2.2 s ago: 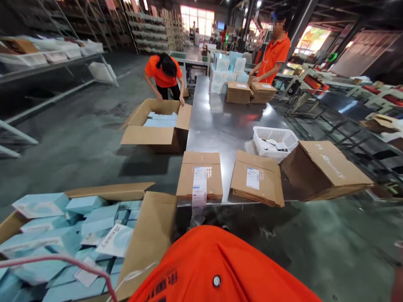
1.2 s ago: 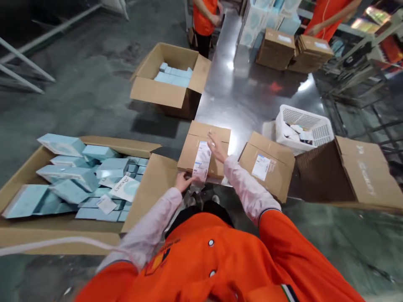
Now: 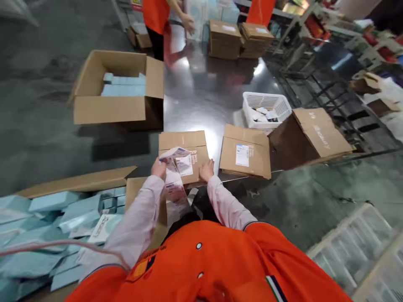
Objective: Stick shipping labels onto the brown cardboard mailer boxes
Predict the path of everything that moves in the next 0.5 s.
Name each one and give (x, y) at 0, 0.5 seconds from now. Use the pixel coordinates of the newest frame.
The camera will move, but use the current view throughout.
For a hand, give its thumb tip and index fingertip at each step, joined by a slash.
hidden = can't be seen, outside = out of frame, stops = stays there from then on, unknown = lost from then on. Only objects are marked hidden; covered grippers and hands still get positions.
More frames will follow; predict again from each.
strip of shipping labels: (174, 172) (174, 158)
left hand: (165, 159)/(164, 160) (177, 160)/(178, 164)

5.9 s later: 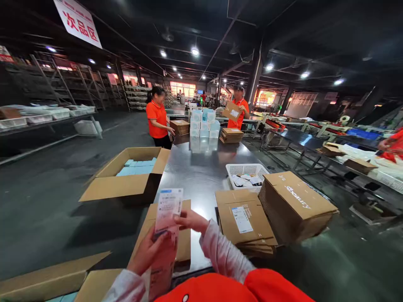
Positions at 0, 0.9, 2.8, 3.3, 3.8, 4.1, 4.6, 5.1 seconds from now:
strip of shipping labels: (167, 226) (159, 274) (143, 235) (168, 237) (159, 273) (161, 268) (127, 300) hidden
flat brown mailer box: (164, 232) (164, 232) (173, 217) (244, 215) stops
right hand: (169, 214)/(168, 215) (162, 258)/(162, 260) (196, 228)/(200, 222) (211, 221)/(215, 208) (164, 253)/(164, 252) (165, 237)/(167, 236) (148, 266)/(151, 250) (193, 235)/(198, 228)

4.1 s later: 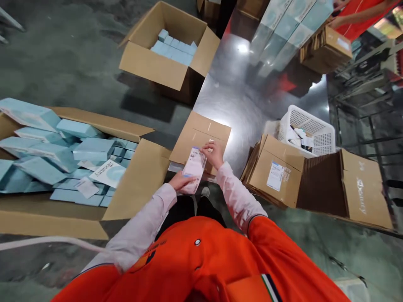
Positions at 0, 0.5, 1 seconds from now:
strip of shipping labels: (193, 170) (169, 177) hidden
left hand: (197, 178)/(195, 174) (173, 176)/(173, 178) unknown
right hand: (199, 150)/(201, 149) (183, 161)/(185, 151) (224, 161)/(228, 156)

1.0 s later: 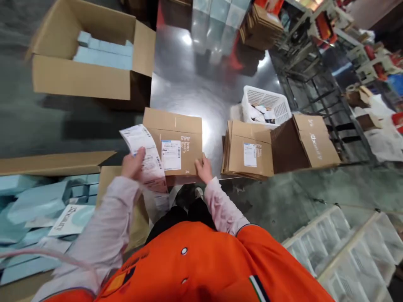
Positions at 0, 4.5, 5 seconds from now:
strip of shipping labels: hidden (142, 173) (160, 176)
flat brown mailer box: hidden (171, 149) (195, 135)
right hand: (199, 158)/(202, 152) (160, 179)/(155, 171) (226, 153)/(230, 147)

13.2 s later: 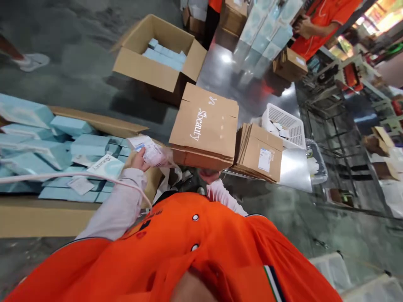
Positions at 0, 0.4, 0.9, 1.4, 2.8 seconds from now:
strip of shipping labels: (151, 152) (140, 150) (191, 166) (205, 166) (215, 127)
flat Sbeauty mailer box: (206, 120) (207, 123) (207, 123) (207, 123) (266, 136)
left hand: (143, 147)/(148, 147) (149, 168)/(152, 168) (193, 161)/(185, 148) (208, 155)/(201, 162) (222, 135)/(216, 130)
right hand: (216, 162)/(209, 167) (198, 166)/(189, 171) (199, 162)/(205, 152) (209, 151)/(209, 152) (277, 152)/(278, 150)

